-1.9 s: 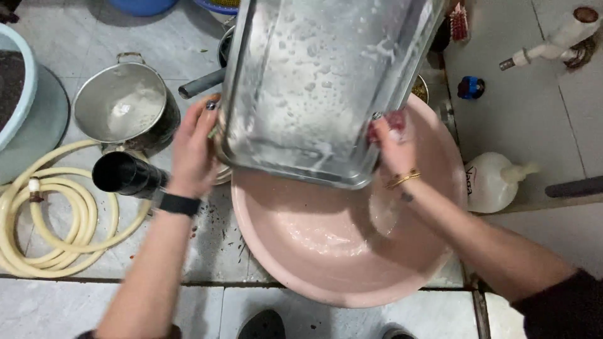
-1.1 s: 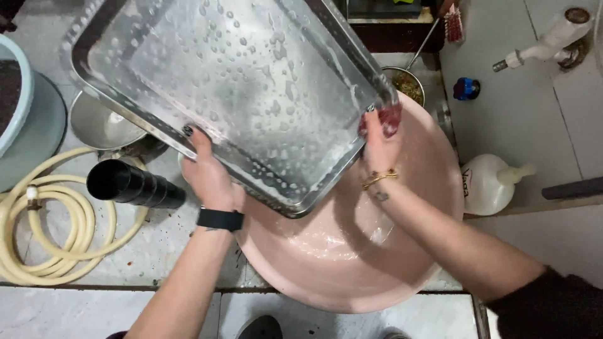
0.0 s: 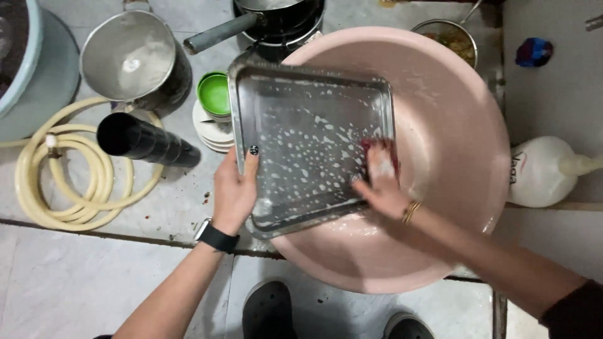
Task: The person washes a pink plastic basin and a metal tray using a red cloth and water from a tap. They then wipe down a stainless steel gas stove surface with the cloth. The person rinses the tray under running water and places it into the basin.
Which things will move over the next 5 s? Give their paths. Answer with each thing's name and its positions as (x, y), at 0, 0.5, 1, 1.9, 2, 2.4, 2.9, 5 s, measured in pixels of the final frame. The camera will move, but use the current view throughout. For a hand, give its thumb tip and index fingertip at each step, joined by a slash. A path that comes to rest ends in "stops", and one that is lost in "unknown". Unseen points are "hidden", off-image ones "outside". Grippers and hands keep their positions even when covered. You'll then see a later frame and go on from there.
metal tray: (313, 149) (311, 155) (317, 166) (322, 166) (327, 160) (325, 172) (327, 174) (373, 134)
red cloth: (379, 158) (267, 166) (341, 126) (384, 134) (422, 106) outside outside outside
pink plastic basin: (382, 160) (382, 160) (382, 160) (382, 160) (382, 160) (382, 160) (382, 160) (409, 113)
left hand: (250, 150)/(254, 145) (240, 156)/(245, 154) (260, 164)/(267, 172) (269, 169)/(267, 166) (270, 162)/(269, 159) (262, 168)/(246, 159) (265, 179)/(254, 166) (286, 51)/(296, 66)
right hand: (351, 182)/(369, 146) (277, 165)/(262, 147) (335, 138)/(333, 121) (388, 126)/(382, 120) (429, 95)/(410, 98) outside outside outside

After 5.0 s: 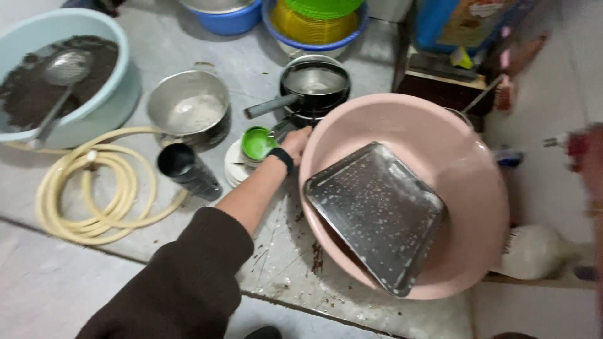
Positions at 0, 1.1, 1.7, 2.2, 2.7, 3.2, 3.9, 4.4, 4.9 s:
red cloth: (584, 151) (476, 156) (452, 178) (455, 167) (462, 173) (464, 163) (489, 169) (484, 158) (481, 153)
pink plastic basin: (403, 193) (390, 196) stops
left hand: (306, 125)/(311, 138) (338, 135)/(321, 130) (459, 148)/(459, 164) (456, 132)/(464, 152) (473, 154)/(461, 160) (482, 155)/(482, 155) (507, 161)/(491, 142) (440, 143)/(446, 135) (451, 146)/(446, 153)
right hand: (568, 124)/(562, 138) (494, 125)/(471, 142) (493, 159)/(485, 162) (493, 156)/(488, 149) (504, 151)/(507, 151) (507, 152)/(505, 152) (511, 146)/(489, 153) (486, 148)/(485, 155) (495, 135)/(482, 135)

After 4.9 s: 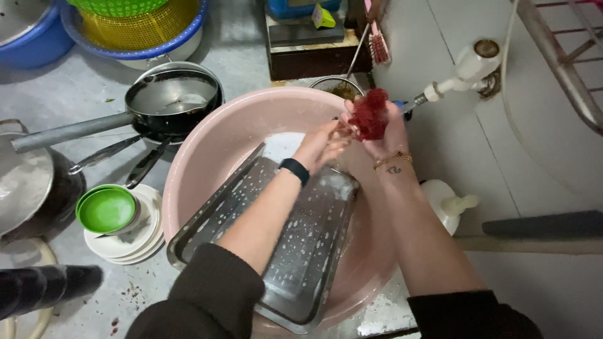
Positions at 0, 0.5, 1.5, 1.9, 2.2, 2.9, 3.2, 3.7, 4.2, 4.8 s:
red cloth: (370, 115) (364, 104) (378, 140) (372, 123) (382, 121) (379, 130) (367, 123) (378, 95) (387, 94) outside
left hand: (340, 118)/(342, 123) (380, 124)/(362, 110) (385, 113)/(383, 109) (371, 92)/(380, 101) (384, 124)/(380, 111) (394, 103)/(386, 111) (368, 90)/(370, 103) (386, 86)/(367, 97) (411, 80)/(389, 88) outside
right hand: (377, 92)/(364, 96) (382, 85)/(361, 91) (390, 100)/(390, 95) (412, 111)/(405, 104) (422, 109)/(414, 106) (414, 115)/(410, 109) (403, 112)/(395, 105) (411, 101)/(406, 97) (417, 98)/(411, 95) (400, 104)/(394, 101)

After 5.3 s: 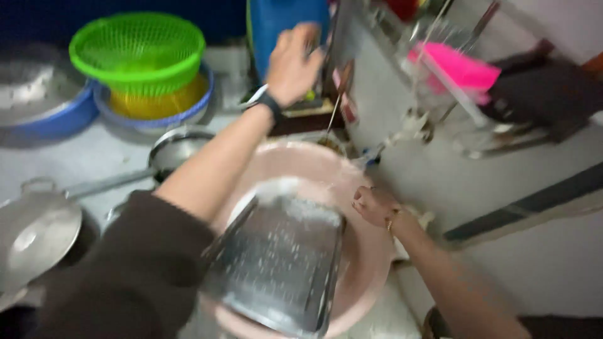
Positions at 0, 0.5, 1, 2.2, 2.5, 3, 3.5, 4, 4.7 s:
metal tray: (275, 259) (273, 279) (301, 236) (321, 186) (323, 197) (318, 215) (305, 220) (290, 194) (287, 170)
left hand: (314, 60)/(315, 38) (232, 251)/(222, 255) (244, 236)/(235, 227) (271, 206)/(268, 198) (269, 205)/(272, 200) (262, 206)/(266, 207) (250, 194)/(251, 194) (233, 184)/(230, 178) (218, 165)/(214, 148)
right hand: (356, 205)/(357, 202) (339, 262)/(345, 276) (360, 216)/(375, 202) (384, 168)/(387, 156) (387, 160)/(389, 160) (385, 169)/(387, 164) (363, 186)/(370, 176) (346, 171)/(357, 160) (352, 151)/(358, 137)

